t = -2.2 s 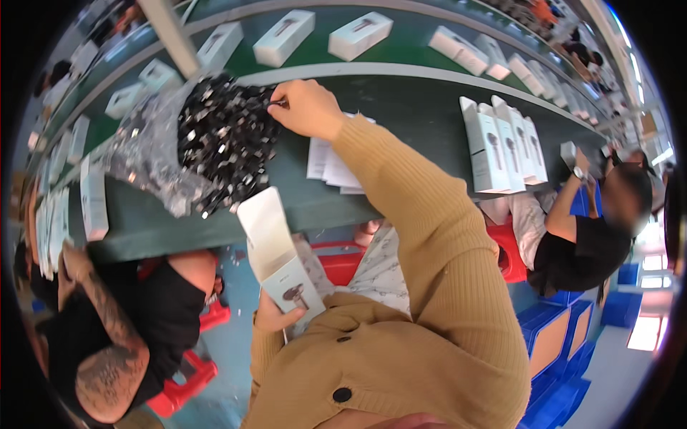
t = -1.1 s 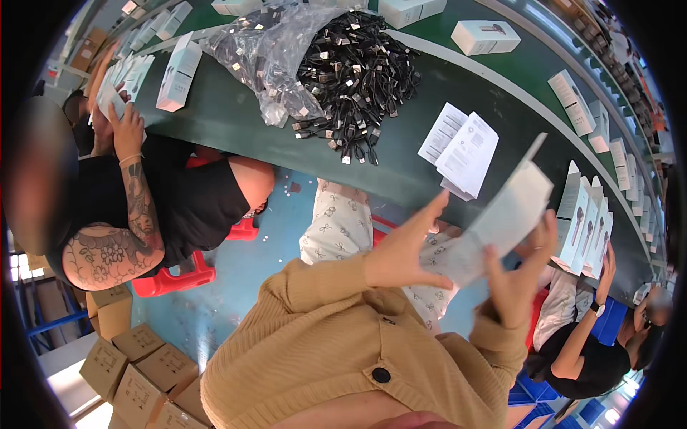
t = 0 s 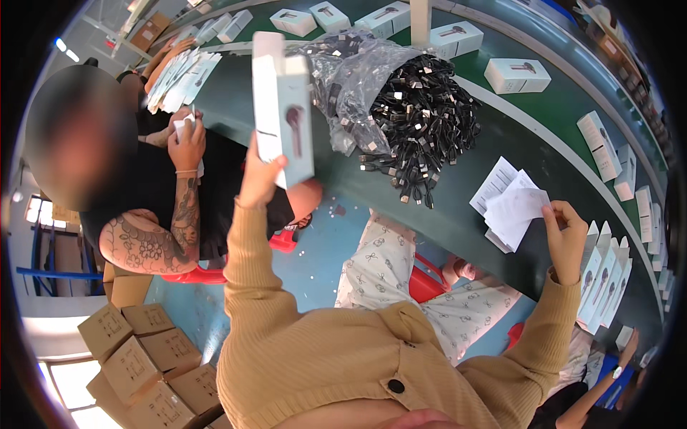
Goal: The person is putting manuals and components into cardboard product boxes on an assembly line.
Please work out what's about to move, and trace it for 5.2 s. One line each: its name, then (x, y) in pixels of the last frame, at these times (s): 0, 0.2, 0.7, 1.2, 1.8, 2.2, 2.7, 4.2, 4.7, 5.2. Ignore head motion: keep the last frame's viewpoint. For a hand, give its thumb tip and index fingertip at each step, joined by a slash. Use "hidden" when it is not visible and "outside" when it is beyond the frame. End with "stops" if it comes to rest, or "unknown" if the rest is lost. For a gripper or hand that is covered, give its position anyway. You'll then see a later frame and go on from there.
white product box: (284, 116) (346, 158) (422, 241) (385, 230) (411, 242) (429, 276) (551, 267) hidden (573, 267) (573, 267)
white product box: hidden hidden hidden hidden (267, 113) (267, 113) (267, 113) (444, 249) (407, 244) (407, 231)
white paper manual: (520, 206) (531, 197) (480, 220) hidden hidden hidden hidden hidden hidden hidden
white paper manual: hidden hidden hidden hidden hidden (515, 207) (515, 207) (517, 246) hidden hidden
black USB cable: hidden hidden hidden hidden (472, 146) (421, 291) hidden hidden hidden hidden
black USB cable: hidden hidden hidden hidden hidden hidden hidden hidden (458, 141) (490, 143)
left hand: (285, 156)/(272, 125) (325, 211)/(327, 169) (378, 284)/(384, 231) (360, 281)/(374, 230) (386, 286)/(391, 234) (406, 295)/(418, 245) (441, 312)/(458, 253) (418, 298)/(418, 236) (401, 291)/(393, 240) (403, 280)/(392, 231)
right hand: (547, 208)/(550, 208) (559, 207)/(556, 205) (476, 240)/(476, 226) (506, 169)/(510, 154) (469, 146)/(477, 148) (443, 311)/(453, 285) (535, 277)/(578, 248) (553, 247)/(555, 236) (452, 139)/(468, 135) (490, 146)/(490, 141)

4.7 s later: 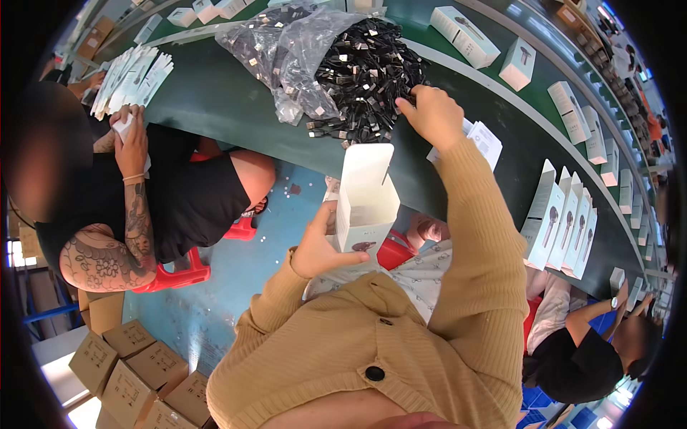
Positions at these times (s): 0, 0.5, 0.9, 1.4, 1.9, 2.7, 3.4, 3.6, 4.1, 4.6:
white product box: (365, 204) (363, 192) (404, 203) (513, 207) (541, 207) (559, 191) (559, 191) hidden hidden hidden
white product box: hidden hidden hidden hidden hidden (129, 88) (146, 61) (200, 71) (336, 101) (194, 75)
white paper manual: hidden hidden hidden hidden hidden (472, 159) (472, 136) (499, 134) (506, 189) (499, 210)
black USB cable: (406, 100) (440, 96) (395, 224) hidden hidden hidden hidden hidden hidden hidden
left hand: (367, 257)/(351, 206) (367, 245)/(348, 197) (398, 263)/(385, 201) (440, 275)/(437, 189) (298, 141)/(279, 111) (172, 82)/(136, 79) (153, 73)/(161, 71) (179, 109)/(227, 76) (297, 115)/(365, 112) (211, 105)/(176, 101)
right hand: (400, 99)/(416, 94) (440, 99)/(439, 95) (425, 251)/(435, 206) (494, 218)/(527, 188) (548, 192)/(561, 180) (489, 138)/(491, 115) (501, 130)/(503, 126) (533, 134)/(527, 127) (540, 160)/(536, 162) (524, 180)/(524, 176)

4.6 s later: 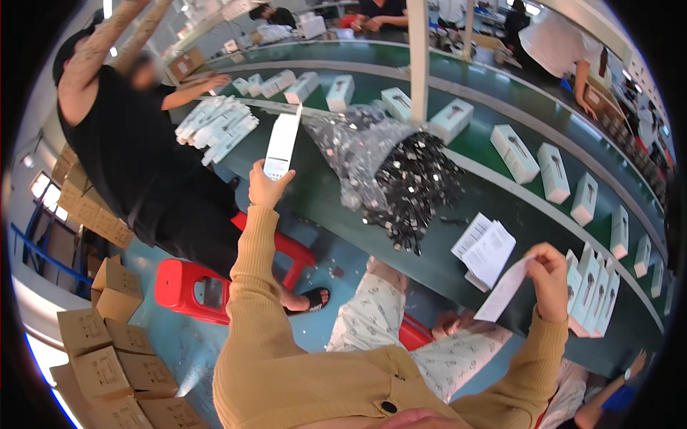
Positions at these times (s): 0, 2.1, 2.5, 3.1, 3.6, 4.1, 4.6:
white product box: (281, 145) (295, 151) stops
white product box: hidden hidden (291, 111) (317, 142) (451, 286) (407, 276) (431, 271)
white paper manual: (505, 290) (488, 250) (488, 250) (542, 259) (487, 295) hidden hidden
black USB cable: (452, 221) (452, 221) (452, 221) (452, 221) (452, 221) (452, 217) (424, 292)
left hand: (291, 174)/(263, 161) (246, 173)/(231, 121) (298, 115)/(272, 86) (298, 171)/(301, 147) (392, 331)/(419, 285) (378, 333)/(395, 288) (399, 336)/(418, 288)

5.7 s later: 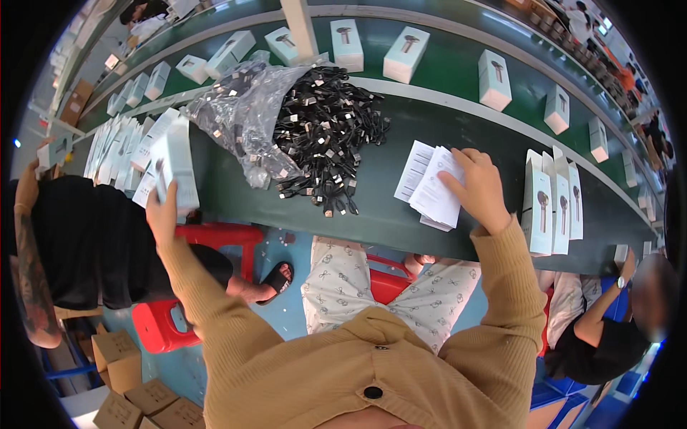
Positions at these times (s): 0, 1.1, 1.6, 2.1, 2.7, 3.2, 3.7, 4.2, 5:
white product box: (175, 166) (337, 257) (372, 257) (338, 253) (371, 270) (429, 264) (510, 205) (514, 199) (514, 199)
white product box: hidden hidden hidden hidden hidden hidden (186, 148) (184, 228) (375, 244)
white paper manual: (438, 188) (501, 173) (438, 261) hidden hidden hidden hidden hidden hidden
white paper manual: hidden hidden hidden hidden hidden hidden (447, 195) (429, 194) (466, 186)
black USB cable: hidden hidden hidden (357, 160) (366, 286) hidden hidden hidden hidden
left hand: (174, 185)/(162, 186) (327, 310)/(338, 249) (359, 309)/(339, 256) (332, 301)/(317, 257) (365, 310)/(339, 256) (412, 302)/(386, 246) (199, 175)/(170, 146) (199, 248)/(171, 214) (364, 299)/(356, 244)
right hand: (447, 174)/(457, 154) (542, 184)/(537, 170) (476, 253)/(460, 244) (362, 155)/(375, 152) (421, 291)/(397, 275) (404, 311)/(443, 242) (522, 184)/(534, 144) (444, 180)/(459, 158) (509, 186)/(505, 178)

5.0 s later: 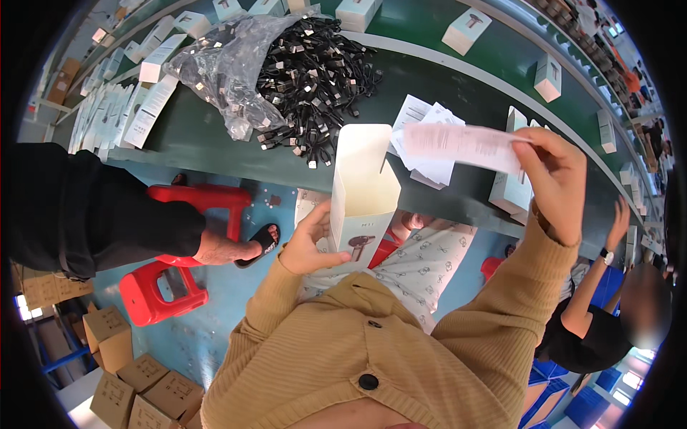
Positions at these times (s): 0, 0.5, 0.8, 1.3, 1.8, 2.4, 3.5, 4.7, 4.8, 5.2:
white product box: (363, 198) (369, 206) (372, 222) (340, 210) (369, 232) (474, 163) (562, 187) stops
white product box: hidden hidden hidden hidden hidden hidden (165, 77) (364, 239) (365, 240) (324, 215)
white paper manual: (464, 145) (433, 183) hidden hidden hidden hidden hidden hidden hidden hidden
white paper manual: hidden hidden hidden hidden hidden hidden (438, 149) (392, 252) hidden hidden
black USB cable: hidden hidden hidden (368, 101) (357, 240) hidden hidden hidden hidden hidden
left hand: (348, 258)/(343, 199) (355, 266)/(351, 206) (359, 273)/(357, 213) (337, 264)/(324, 209) (356, 267)/(349, 209) (386, 230)/(386, 168) (183, 90)/(165, 73) (359, 285)/(350, 219) (361, 284)/(353, 221) (338, 263)/(314, 206)
right hand: (512, 144)/(508, 136) (471, 174)/(471, 170) (402, 212)/(398, 193) (366, 86)/(378, 85) (365, 264)/(365, 231) (462, 206)/(489, 170) (448, 141)/(462, 116) (427, 242)/(419, 231) (397, 244)/(394, 225) (365, 109)/(376, 102)

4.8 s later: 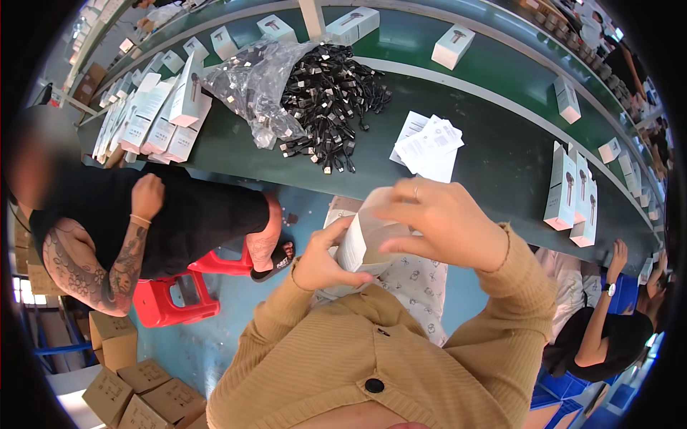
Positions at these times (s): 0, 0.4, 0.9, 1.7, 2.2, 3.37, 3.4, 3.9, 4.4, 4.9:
white product box: (370, 234) (335, 214) (362, 219) (542, 183) (548, 182) hidden hidden hidden hidden hidden
white product box: (188, 88) (188, 88) (188, 88) (188, 88) (192, 98) (373, 192) (375, 194) (364, 196) (347, 194) (357, 192)
white paper manual: hidden hidden hidden (436, 159) (431, 152) (424, 169) (422, 170) (394, 170) (369, 204) hidden
black USB cable: hidden (373, 118) (367, 211) hidden hidden hidden hidden hidden hidden hidden
black USB cable: hidden hidden hidden hidden hidden hidden hidden hidden (395, 98) (404, 143)
left hand: (367, 277)/(361, 220) (347, 258)/(328, 208) (365, 261)/(349, 203) (240, 114)/(203, 99) (202, 111)/(172, 111) (360, 267)/(356, 194) (360, 269)/(358, 197) (359, 267)/(357, 208) (349, 264)/(345, 209) (359, 262)/(350, 209)
right hand: (396, 228)/(393, 211) (375, 125)/(385, 120) (402, 220)/(392, 205) (539, 195)/(553, 175) (449, 138)/(459, 134) (473, 143)/(457, 129) (465, 145)/(449, 131) (396, 146)/(388, 140) (389, 104)/(402, 89) (417, 143)/(419, 129)

